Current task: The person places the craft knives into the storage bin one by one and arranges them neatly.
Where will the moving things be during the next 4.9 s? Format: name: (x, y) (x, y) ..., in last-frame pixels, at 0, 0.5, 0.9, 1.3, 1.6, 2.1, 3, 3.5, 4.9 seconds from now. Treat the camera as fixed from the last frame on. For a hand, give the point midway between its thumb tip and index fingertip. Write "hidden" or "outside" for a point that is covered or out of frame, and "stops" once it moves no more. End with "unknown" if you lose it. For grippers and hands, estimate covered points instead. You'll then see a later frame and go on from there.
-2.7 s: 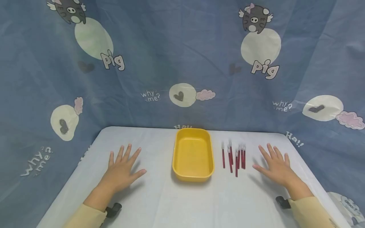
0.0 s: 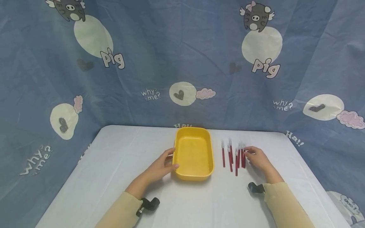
red craft knife with clear cap: (245, 156) (245, 157) (245, 157) (245, 156) (246, 156) (248, 153) (242, 147) (230, 143) (189, 151)
right hand: (239, 151) (238, 152) (238, 153) (239, 152) (239, 151) (242, 150) (235, 143) (224, 140) (182, 148)

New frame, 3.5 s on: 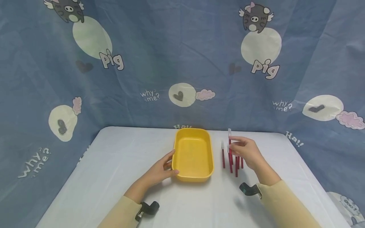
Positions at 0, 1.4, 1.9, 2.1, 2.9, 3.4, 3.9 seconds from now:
red craft knife with clear cap: (230, 144) (188, 152) (183, 159) (182, 160) stops
right hand: (223, 141) (182, 149) (176, 155) (176, 157) (175, 159) (175, 160) (178, 156)

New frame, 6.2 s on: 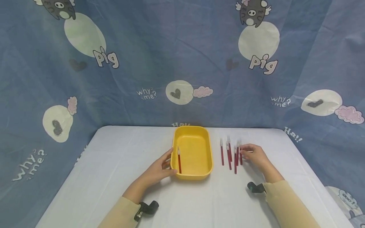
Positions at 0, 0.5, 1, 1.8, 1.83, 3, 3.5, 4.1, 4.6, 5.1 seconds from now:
red craft knife with clear cap: (241, 153) (241, 153) (241, 153) (242, 153) (242, 154) (236, 146) (219, 144) (199, 148) (189, 152) (186, 158)
right hand: (234, 149) (234, 151) (234, 151) (235, 150) (236, 150) (230, 142) (214, 142) (193, 145) (183, 150) (179, 156)

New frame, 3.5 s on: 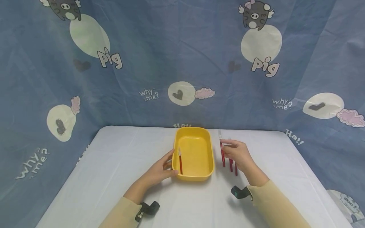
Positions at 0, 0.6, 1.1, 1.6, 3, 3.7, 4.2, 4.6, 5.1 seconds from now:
red craft knife with clear cap: (221, 145) (201, 149) (191, 153) (187, 159) (185, 162) stops
right hand: (216, 144) (195, 146) (185, 151) (180, 157) (178, 159) (181, 155) (190, 148) (206, 146) (223, 147)

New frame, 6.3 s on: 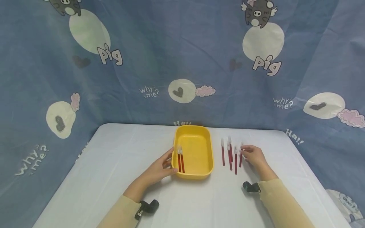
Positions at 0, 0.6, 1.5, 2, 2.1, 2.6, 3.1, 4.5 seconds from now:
red craft knife with clear cap: (241, 155) (241, 155) (243, 156) (243, 156) (243, 156) (243, 156) (239, 153) (213, 150)
right hand: (235, 149) (234, 152) (236, 151) (236, 152) (235, 152) (235, 151) (232, 147) (205, 143)

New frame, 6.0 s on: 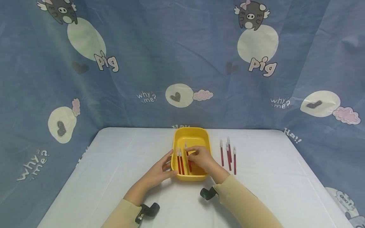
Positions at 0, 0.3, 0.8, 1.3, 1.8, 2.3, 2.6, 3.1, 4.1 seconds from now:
right hand: (181, 153) (180, 156) (180, 158) (180, 159) (180, 159) (180, 160) (180, 160) (182, 158) (199, 148)

